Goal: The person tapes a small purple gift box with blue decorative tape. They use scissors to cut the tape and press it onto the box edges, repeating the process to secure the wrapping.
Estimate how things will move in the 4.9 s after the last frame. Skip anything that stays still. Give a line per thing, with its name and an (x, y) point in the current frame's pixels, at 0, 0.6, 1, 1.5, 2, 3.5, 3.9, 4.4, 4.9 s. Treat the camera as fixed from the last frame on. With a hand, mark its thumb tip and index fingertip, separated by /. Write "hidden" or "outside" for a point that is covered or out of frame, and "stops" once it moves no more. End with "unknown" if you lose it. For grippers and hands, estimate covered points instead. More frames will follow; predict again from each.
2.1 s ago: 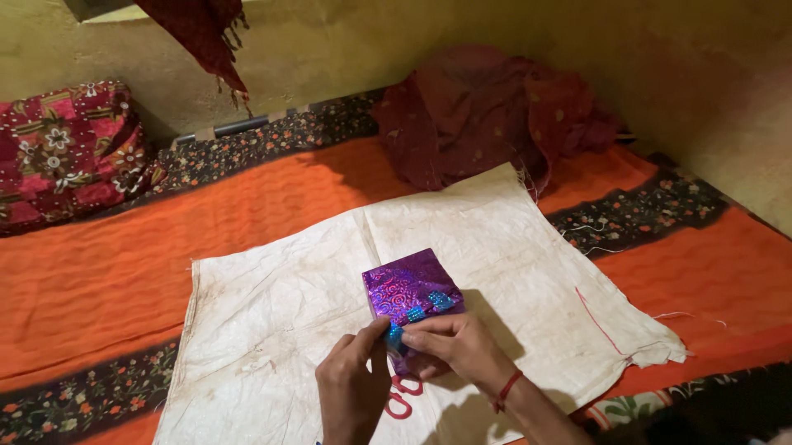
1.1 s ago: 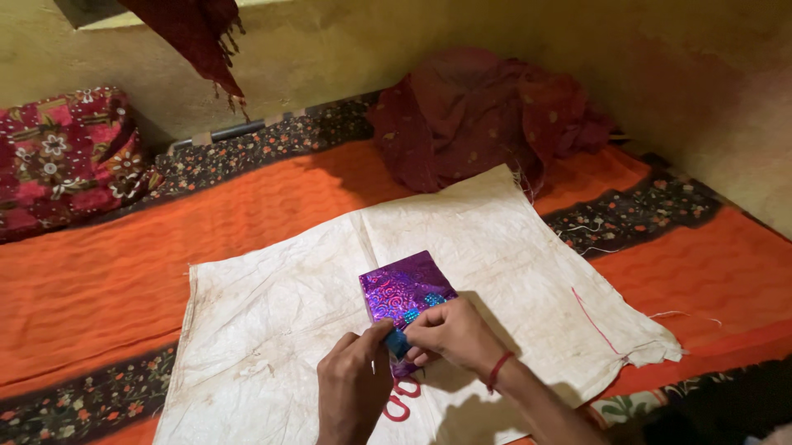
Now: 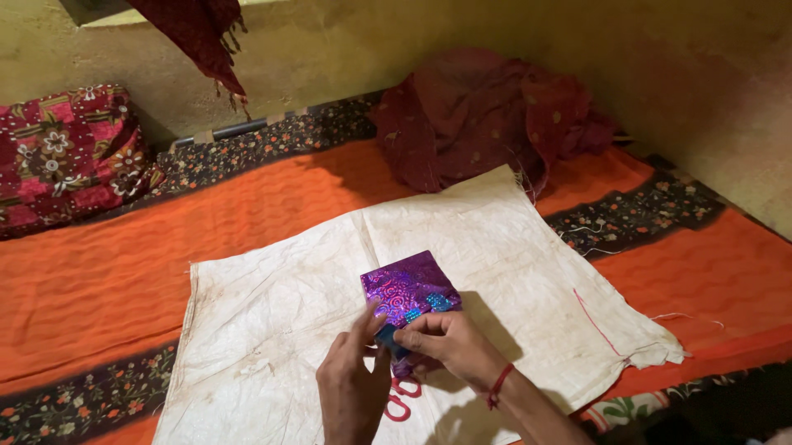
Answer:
left hand: (389, 342)/(372, 303) (380, 342)/(376, 328) (379, 341)/(376, 327) (382, 342)/(377, 328) (379, 342)/(374, 328) (384, 346)/(379, 332) (387, 353)/(384, 335) (386, 346)/(382, 330) (384, 342)/(378, 329)

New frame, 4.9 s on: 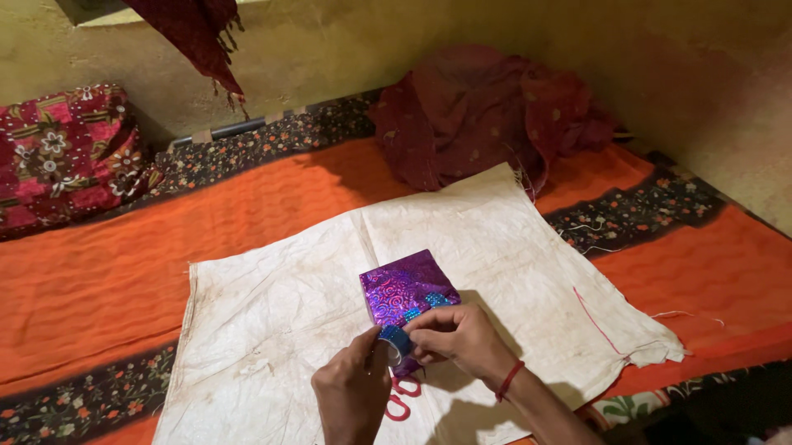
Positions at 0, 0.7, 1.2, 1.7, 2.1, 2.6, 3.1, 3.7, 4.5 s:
blue tape roll: (395, 342) (398, 350) (399, 354) (396, 353) (397, 345) (387, 339) (394, 351) (392, 360) (390, 364)
left hand: (383, 342)/(378, 329) (389, 349)/(381, 332) (387, 352)/(382, 332) (386, 354)/(381, 334) (384, 346)/(378, 329) (378, 347)/(369, 327) (400, 351)/(389, 348) (385, 356)/(386, 341) (394, 362)/(393, 341)
right hand: (416, 334)/(409, 333) (413, 344)/(416, 333) (418, 342)/(411, 341) (411, 348)/(412, 351) (421, 330)/(418, 341) (409, 332)/(403, 334) (410, 331)/(409, 327) (420, 323)/(414, 326) (422, 319)/(416, 324)

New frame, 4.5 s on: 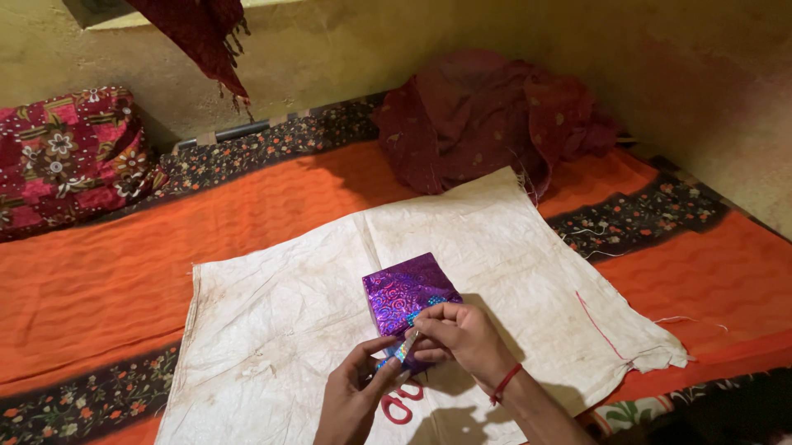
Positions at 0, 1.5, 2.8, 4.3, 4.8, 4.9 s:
blue tape roll: (391, 365) (386, 404) (363, 418) (349, 414) stops
left hand: (396, 363)/(395, 342) (385, 400)/(408, 362) (351, 409)/(368, 371) (337, 410)/(358, 367) (340, 414)/(364, 369) (340, 416)/(365, 369)
right hand: (423, 320)/(417, 325) (423, 346)/(423, 361) (395, 411)/(413, 421) (392, 424)/(413, 428) stops

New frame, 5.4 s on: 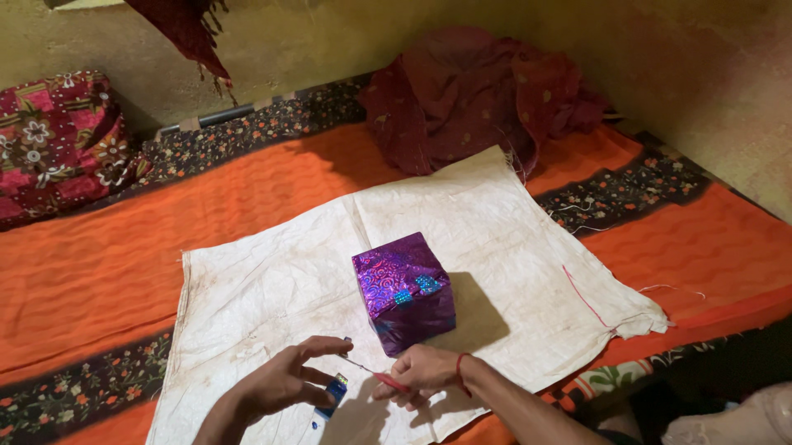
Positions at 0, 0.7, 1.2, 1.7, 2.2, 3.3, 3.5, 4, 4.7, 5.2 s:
blue tape roll: (330, 397) hidden hidden (219, 287) stops
piece of blue tape: (345, 347) (347, 329) (359, 310) (371, 288) (376, 293) (369, 278) (370, 289) (372, 297) (366, 298) (366, 293)
left hand: (325, 400)/(350, 345) (344, 348)/(346, 338) (348, 326)/(355, 324) (370, 295)/(378, 290) (371, 307)/(377, 301) (345, 278)/(363, 283) (352, 272)/(374, 298) (368, 294)/(376, 303) (358, 295)/(371, 302) (360, 289)/(369, 291)
right hand: (379, 393)/(402, 395) (390, 398)/(389, 385) (363, 297)/(357, 302) (382, 282)/(376, 284) (384, 287)/(390, 293) (386, 283)/(384, 281) (386, 293)/(384, 289) (387, 301)/(383, 298) stops

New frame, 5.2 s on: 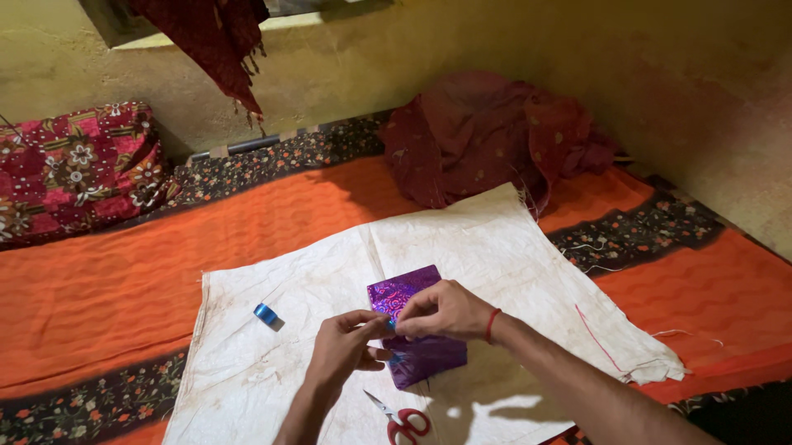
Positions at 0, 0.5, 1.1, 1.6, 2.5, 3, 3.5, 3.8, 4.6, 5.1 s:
blue tape roll: (266, 315) (266, 315) (266, 315) (266, 315) (266, 315) (266, 315) (266, 315) (266, 315) (293, 313) (298, 333)
piece of blue tape: (391, 324) (396, 325) (396, 343) (397, 348) (398, 342) (405, 346) (395, 346) stops
left hand: (380, 319)/(388, 322) (384, 324)/(387, 325) (388, 342)/(387, 347) (388, 349)/(385, 352) (372, 344)/(380, 351) (385, 346)/(388, 348) (367, 342)/(373, 349) (330, 330)/(330, 332) (330, 323)/(291, 312) (335, 347)/(311, 330)
right hand: (405, 331)/(403, 328) (411, 327)/(405, 324) (406, 337)/(409, 333) (405, 346)/(416, 336) (422, 332)/(423, 327) (426, 339)/(432, 333) (405, 320)/(406, 318) (343, 323)/(342, 315) (338, 347)/(332, 325) (341, 366)/(339, 335)

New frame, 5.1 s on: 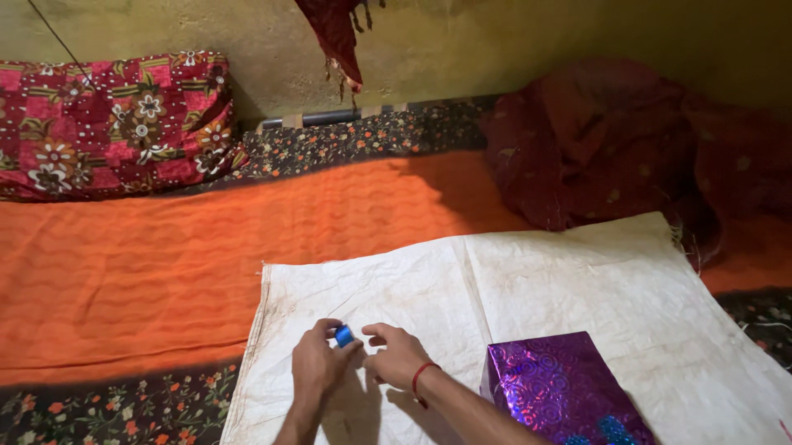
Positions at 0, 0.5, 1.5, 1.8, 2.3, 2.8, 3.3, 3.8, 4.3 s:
blue tape roll: (344, 335) (368, 361) (384, 386) (394, 392) (398, 403) (417, 413) (410, 404) (420, 399) (437, 424)
left hand: (360, 341)/(335, 323) (381, 373)/(360, 347) (396, 404)/(376, 367) (402, 412)/(386, 369) (400, 419)/(394, 378) (424, 426)/(406, 387) (420, 402)/(416, 389) (424, 393)/(425, 377) (434, 399)/(438, 398)
right hand: (368, 362)/(365, 329) (378, 369)/(378, 344) (393, 401)/(389, 369) (400, 399)/(398, 371) (406, 390)/(407, 386) (424, 389)/(427, 390) (431, 387)/(433, 387) (440, 378)/(438, 382) (449, 388)/(448, 393)

